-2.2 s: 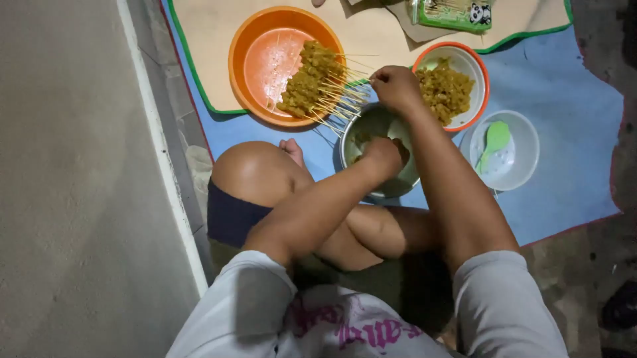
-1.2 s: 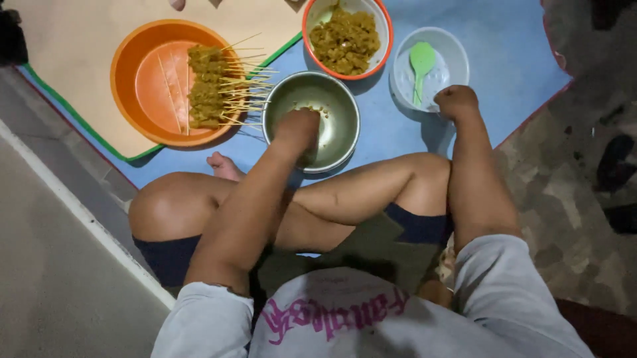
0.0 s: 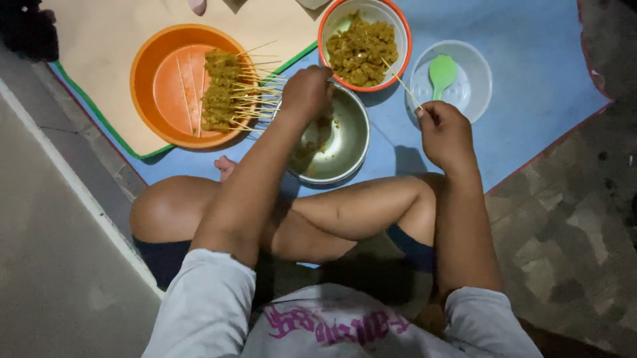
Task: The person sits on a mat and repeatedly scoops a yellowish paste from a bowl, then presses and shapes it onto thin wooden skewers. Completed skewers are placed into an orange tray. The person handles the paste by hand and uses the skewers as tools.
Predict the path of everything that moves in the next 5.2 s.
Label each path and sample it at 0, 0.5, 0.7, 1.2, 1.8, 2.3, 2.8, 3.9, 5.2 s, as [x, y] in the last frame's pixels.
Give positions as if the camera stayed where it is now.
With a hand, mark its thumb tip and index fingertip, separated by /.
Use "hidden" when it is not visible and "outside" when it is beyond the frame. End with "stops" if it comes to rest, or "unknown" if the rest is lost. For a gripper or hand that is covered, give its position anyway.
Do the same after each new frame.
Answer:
thin wooden skewer: [403, 85] [414, 70] [414, 68] [410, 71] [384, 78] [350, 99] [354, 94] [350, 95] [347, 98]
lump of yellowish paste: hidden hidden hidden hidden [333, 44] [311, 87] [314, 83] [318, 86] [325, 90]
left hand: [331, 87]/[329, 76] [346, 71]/[345, 63] [345, 77]/[345, 67] [358, 67]/[357, 69] [334, 59]/[339, 46] [313, 94]/[311, 78] [313, 85]/[312, 73] [317, 91]/[318, 80] [336, 103]/[332, 92]
right hand: [423, 112]/[419, 113] [431, 97]/[426, 105] [432, 94]/[426, 102] [430, 97]/[423, 99] [413, 100]/[402, 97] [387, 105]/[381, 102] [390, 102]/[384, 100] [387, 104]/[379, 103] [375, 107]/[370, 106]

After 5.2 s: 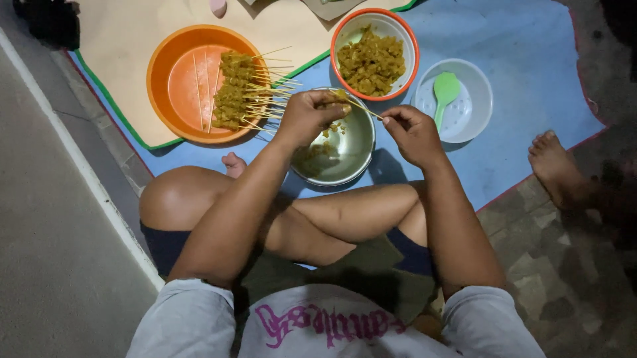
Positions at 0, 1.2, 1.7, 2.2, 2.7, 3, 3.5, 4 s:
thin wooden skewer: [359, 105] [407, 83] [424, 78] [417, 79] [419, 79] [417, 79] [388, 88] [364, 102]
lump of yellowish paste: [340, 95] [398, 74] [416, 70] [409, 73] [411, 72] [410, 72] [381, 81] [356, 99]
lump of yellowish paste: hidden hidden hidden hidden [381, 64] [371, 53] [328, 92] [332, 103]
left hand: [350, 108]/[346, 98] [345, 111]/[349, 93] [359, 89]/[359, 86] [364, 92]/[362, 89] [377, 74]/[384, 69] [375, 56]/[366, 60] [329, 109]/[329, 93] [334, 108]/[327, 104]
right hand: [386, 116]/[381, 114] [437, 104]/[430, 102] [448, 103]/[441, 100] [443, 101]/[436, 98] [444, 102]/[437, 100] [443, 103]/[436, 101] [416, 109]/[411, 104] [393, 117]/[389, 113]

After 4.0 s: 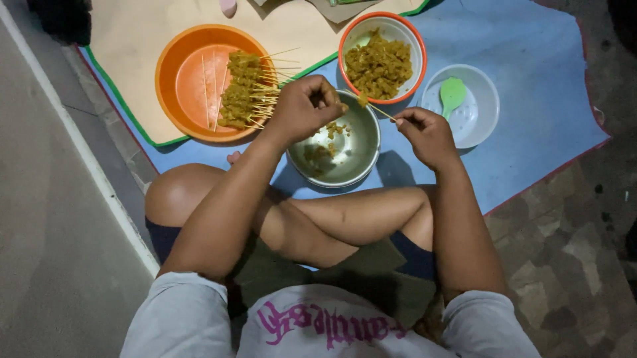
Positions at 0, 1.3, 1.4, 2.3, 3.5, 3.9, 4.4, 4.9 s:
thin wooden skewer: [370, 105] [370, 108] [370, 108] [368, 112] [363, 113] [358, 115] stops
lump of yellowish paste: [362, 101] [360, 105] [360, 104] [359, 108] [356, 111] stops
lump of yellowish paste: [338, 105] [334, 98] [335, 100] [337, 104] [342, 111] [344, 111] stops
left hand: [340, 110]/[333, 106] [330, 105]/[342, 91] [330, 107]/[342, 94] [335, 108]/[341, 102] [341, 115]/[343, 109] [345, 119]/[347, 110] stops
right hand: [398, 120]/[394, 116] [405, 116]/[400, 113] [405, 116]/[400, 112] [402, 117]/[398, 113] [397, 119]/[393, 116] [391, 124]/[387, 120] [385, 126]/[381, 123] [385, 127]/[378, 129]

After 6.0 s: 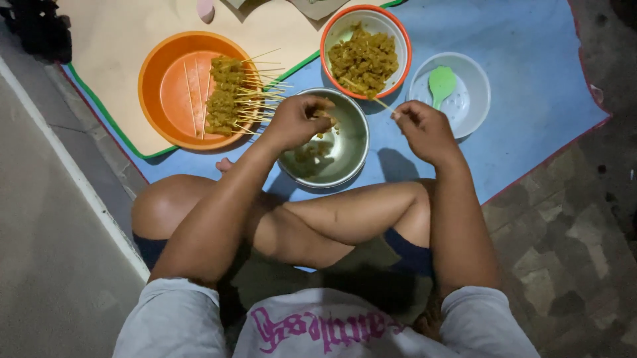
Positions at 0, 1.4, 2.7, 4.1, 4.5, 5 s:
thin wooden skewer: [372, 97] [403, 78] [406, 74] [340, 107] stops
lump of yellowish paste: [369, 93] [405, 78] [407, 74] [343, 108] stops
lump of yellowish paste: [362, 88] [398, 72] [400, 67] [334, 104] stops
left hand: [331, 124]/[332, 109] [359, 86]/[349, 87] [353, 59]/[354, 65] [306, 95]/[311, 91] [314, 101]/[316, 94] [318, 102]/[319, 103]
right hand: [397, 114]/[393, 114] [430, 103]/[423, 104] [429, 98]/[424, 106] [373, 123]/[369, 121] stops

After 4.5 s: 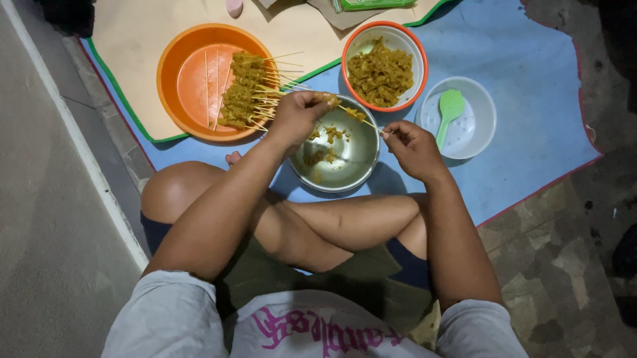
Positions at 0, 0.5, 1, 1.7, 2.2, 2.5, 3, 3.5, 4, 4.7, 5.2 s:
thin wooden skewer: [359, 117] [357, 118] [356, 122] [354, 120] [348, 121] [349, 120] [348, 122] [406, 93] [425, 92] stops
lump of yellowish paste: [361, 117] [357, 118] [354, 122] [355, 121] [350, 121] [349, 119] [349, 121] [407, 95] [424, 93] stops
lump of yellowish paste: [353, 112] [350, 114] [348, 118] [349, 117] [345, 117] [345, 115] [345, 117] [403, 88] [421, 86] stops
lump of yellowish paste: [333, 100] [334, 104] [338, 109] [342, 111] [339, 111] [341, 109] [340, 112] [399, 82] [418, 80] stops
left hand: [334, 105]/[336, 99] [338, 106]/[338, 108] [337, 116]/[337, 117] [349, 126]/[347, 113] [347, 123]/[344, 119] [348, 121]/[345, 117] [348, 127]/[345, 118] [346, 124]/[349, 107] [367, 102]/[364, 98] [378, 94]/[370, 96] [377, 104]/[370, 102]
right hand: [386, 133]/[382, 131] [384, 134]/[382, 131] [382, 136]/[373, 136] [380, 136]/[371, 138] [373, 140]/[365, 143] [372, 141]/[366, 143] [370, 141]/[363, 147] [428, 122]/[422, 120] [445, 119]/[437, 118] stops

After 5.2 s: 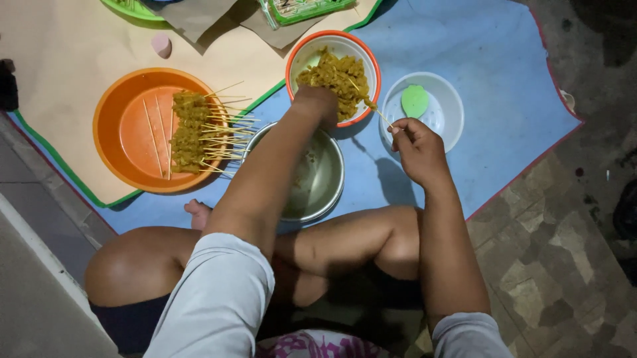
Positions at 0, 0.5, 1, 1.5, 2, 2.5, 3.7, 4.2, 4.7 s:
thin wooden skewer: [371, 104] [372, 103] [352, 115] [316, 144] [331, 139] [320, 147] [312, 156] stops
lump of yellowish paste: [371, 104] [372, 103] [354, 115] [319, 143] [333, 139] [323, 147] [315, 156] stops
lump of yellowish paste: [366, 99] [367, 98] [346, 110] [309, 142] [324, 138] [315, 146] [307, 156] stops
lump of yellowish paste: [362, 93] [363, 92] [338, 106] [300, 141] [316, 138] [305, 147] [298, 155] stops
lump of yellowish paste: hidden hidden [289, 130] [267, 140] [275, 142] [276, 148] [284, 158] stops
left hand: [331, 121]/[324, 119] [329, 123]/[322, 122] [287, 132]/[294, 125] [267, 147]/[270, 136] [271, 148]/[278, 137] [275, 155]/[278, 148] [283, 160]/[281, 163] [285, 163]/[286, 163] [291, 168]/[289, 154]
right hand: [397, 129]/[388, 130] [399, 128]/[389, 129] [383, 134]/[375, 132] [360, 151]/[353, 146] [368, 144]/[362, 143] [361, 147]/[353, 149] [352, 151]/[344, 151] [349, 154]/[341, 156] [353, 155]/[344, 162]

